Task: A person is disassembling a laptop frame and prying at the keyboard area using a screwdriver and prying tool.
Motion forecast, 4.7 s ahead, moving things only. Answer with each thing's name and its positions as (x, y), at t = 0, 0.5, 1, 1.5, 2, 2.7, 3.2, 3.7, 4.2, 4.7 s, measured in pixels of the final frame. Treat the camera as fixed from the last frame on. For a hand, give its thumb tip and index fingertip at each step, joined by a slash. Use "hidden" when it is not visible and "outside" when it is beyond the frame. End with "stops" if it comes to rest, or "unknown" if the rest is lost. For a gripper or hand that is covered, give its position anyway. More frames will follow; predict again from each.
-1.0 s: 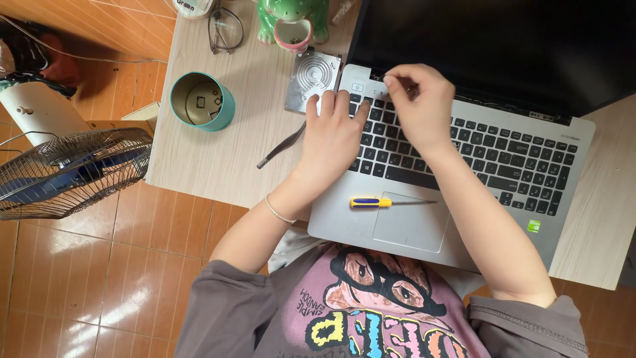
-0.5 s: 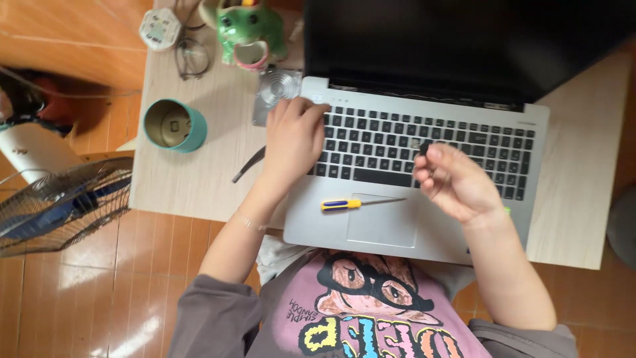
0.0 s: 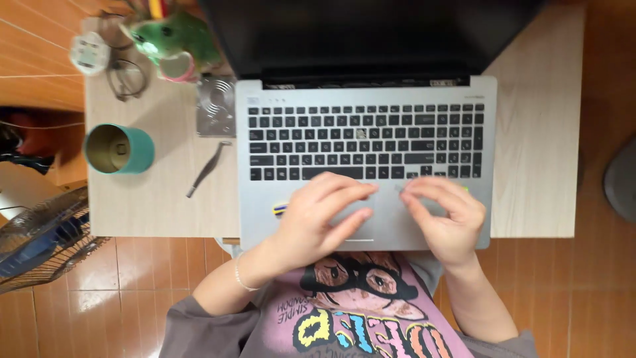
yellow and blue screwdriver: (281, 210) (309, 196) (304, 200) (298, 209) (302, 209) (323, 201) (321, 199) (324, 198) stops
small black keycap: (400, 189) (400, 195) (401, 197) (271, 165) (256, 153) stops
left hand: (365, 214)/(372, 189) (298, 205)/(300, 190) (305, 217)/(307, 196) (274, 249)/(273, 238) (287, 231)/(287, 216) (302, 218)/(323, 195) (300, 216)/(320, 192) (305, 214)/(323, 191) stops
right hand: (406, 195)/(410, 190) (412, 206)/(413, 200) (403, 204)/(406, 194) (273, 173)/(273, 162) (312, 171)/(310, 149) (462, 144)/(467, 117) (461, 136)/(463, 120) (435, 131)/(433, 115) (417, 132)/(415, 116) (410, 135)/(402, 116)

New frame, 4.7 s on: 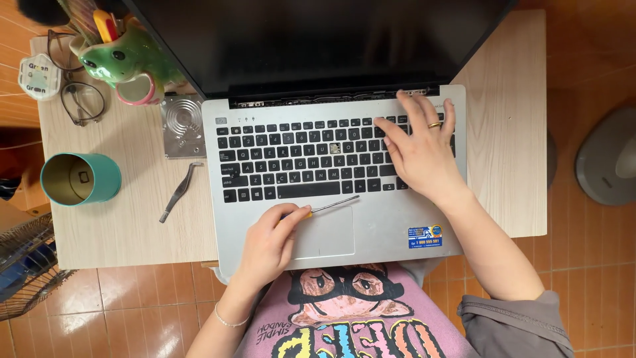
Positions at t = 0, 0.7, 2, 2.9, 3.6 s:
yellow and blue screwdriver: (309, 214) (337, 158) (362, 159) (359, 148) (345, 204)
left hand: (292, 230)/(306, 208) (330, 176)/(346, 146) (354, 184)/(363, 147) (345, 176)/(354, 149) (325, 232)/(340, 206)
right hand: (388, 141)/(378, 123) (394, 128)/(380, 116) (384, 121)/(380, 114) (378, 115)/(380, 113) (380, 108)/(385, 111)

